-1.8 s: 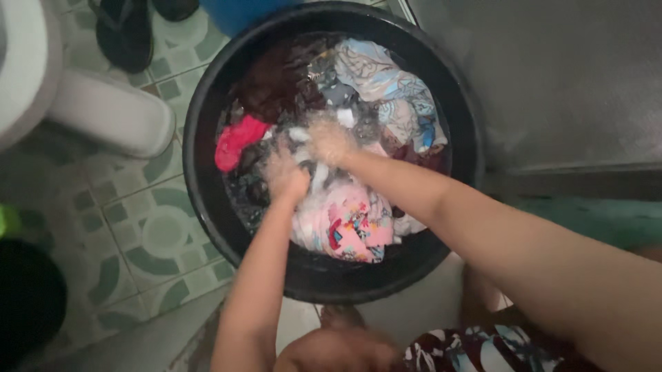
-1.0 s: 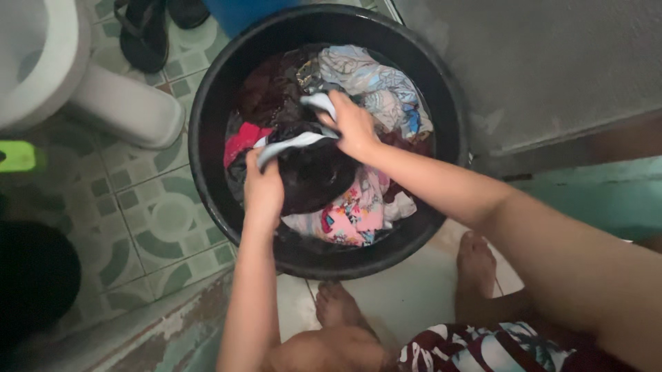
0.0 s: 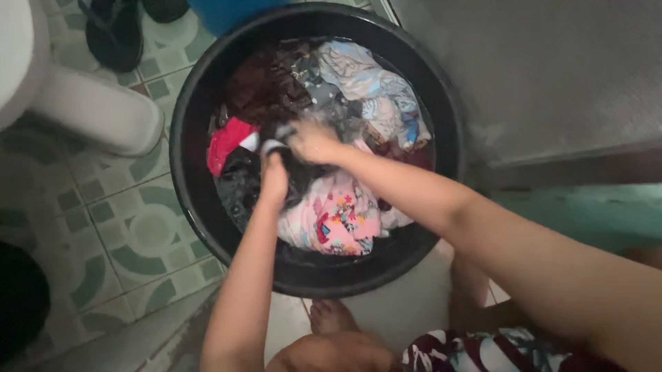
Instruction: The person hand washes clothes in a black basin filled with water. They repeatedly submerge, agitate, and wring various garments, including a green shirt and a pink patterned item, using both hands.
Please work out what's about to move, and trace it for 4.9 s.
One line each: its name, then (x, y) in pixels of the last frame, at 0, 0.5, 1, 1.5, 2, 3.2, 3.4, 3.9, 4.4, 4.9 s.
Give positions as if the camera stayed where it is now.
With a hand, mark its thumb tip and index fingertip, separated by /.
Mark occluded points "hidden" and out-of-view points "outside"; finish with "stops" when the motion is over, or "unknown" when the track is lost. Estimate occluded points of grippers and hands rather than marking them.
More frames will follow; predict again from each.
black garment with white trim: (284, 165) (281, 178) (275, 178) (280, 170) (287, 168) (292, 175) (292, 173) (303, 180) (296, 187) (284, 181)
left hand: (276, 152)/(274, 143) (259, 166)/(278, 158) (300, 183)/(273, 154) (276, 158)/(264, 144) (246, 155)/(269, 144) (262, 168)/(270, 157) (263, 160)/(277, 150) (279, 162)/(264, 153) (294, 174)/(272, 159) (257, 158)/(262, 154)
right hand: (289, 140)/(286, 133) (268, 133)/(268, 130) (300, 182)/(285, 153) (290, 160)/(285, 148) (256, 151)/(255, 145) (292, 145)/(302, 122) (271, 151)/(281, 130) (299, 141)/(306, 122) (300, 177)/(289, 151) (286, 150)/(290, 137)

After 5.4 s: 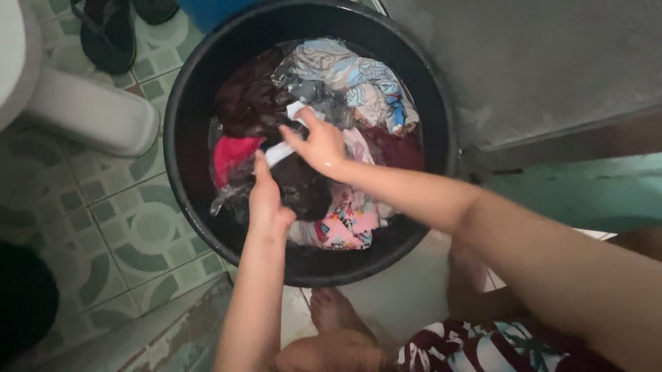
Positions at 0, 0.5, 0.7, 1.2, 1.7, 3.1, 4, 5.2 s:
left hand: (256, 155)/(272, 152) (304, 161)/(277, 148) (301, 161)/(276, 150) (261, 165)/(271, 158) (270, 163)/(259, 159) (257, 162)/(279, 156) (292, 169)/(278, 170) (301, 178)/(276, 155)
right hand: (283, 134)/(296, 122) (303, 162)/(295, 136) (304, 152)/(298, 131) (278, 167)/(280, 137) (298, 148)/(292, 119) (266, 169)/(269, 152) (300, 156)/(287, 135) (306, 173)/(288, 143)

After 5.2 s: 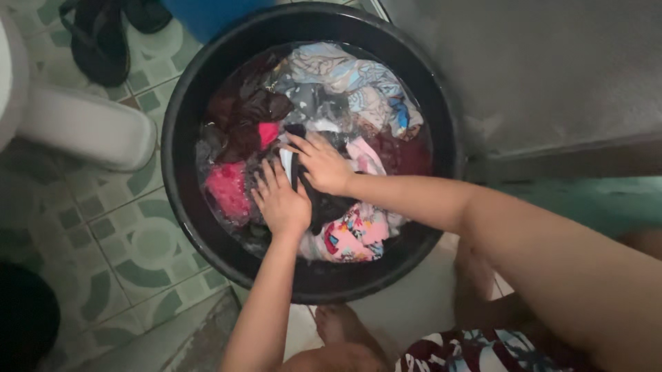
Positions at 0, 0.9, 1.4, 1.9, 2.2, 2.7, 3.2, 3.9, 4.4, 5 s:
black garment with white trim: (302, 181) (289, 174) (295, 179) (299, 175) (299, 172) (293, 176) (303, 186) (296, 169) (284, 195) (293, 177)
left hand: (298, 180)/(273, 158) (249, 169)/(268, 156) (263, 178)/(266, 171) (290, 167)/(269, 168) (285, 161)/(269, 161) (264, 171)/(281, 162) (293, 186)/(264, 167) (279, 155)/(271, 157) (260, 175)/(279, 166) (300, 192)/(272, 169)
right hand: (303, 176)/(284, 146) (269, 142)/(275, 122) (298, 145)/(286, 117) (296, 160)/(281, 132) (295, 147)/(281, 127) (266, 190)/(264, 164) (311, 183)/(299, 164) (293, 147)/(285, 130) (244, 195)/(250, 177) (303, 188)/(277, 157)

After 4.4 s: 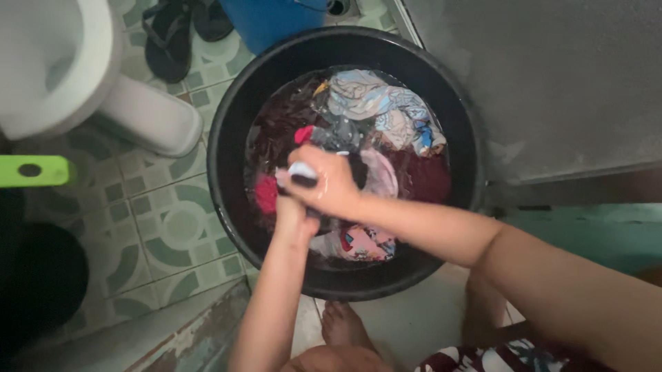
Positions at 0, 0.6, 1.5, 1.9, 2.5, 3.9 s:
black garment with white trim: (316, 184) (321, 173) (313, 126) (309, 136) (319, 165) (320, 172)
left hand: (293, 164)/(311, 159) (325, 189)/(302, 164) (268, 106)/(259, 104) (199, 108)/(216, 145) (324, 172)/(300, 157) (318, 198)/(282, 172)
right hand: (283, 174)/(291, 159) (329, 184)/(309, 151) (309, 37)/(308, 21) (349, 33)/(328, 9) (324, 170)/(313, 139) (326, 192)/(304, 160)

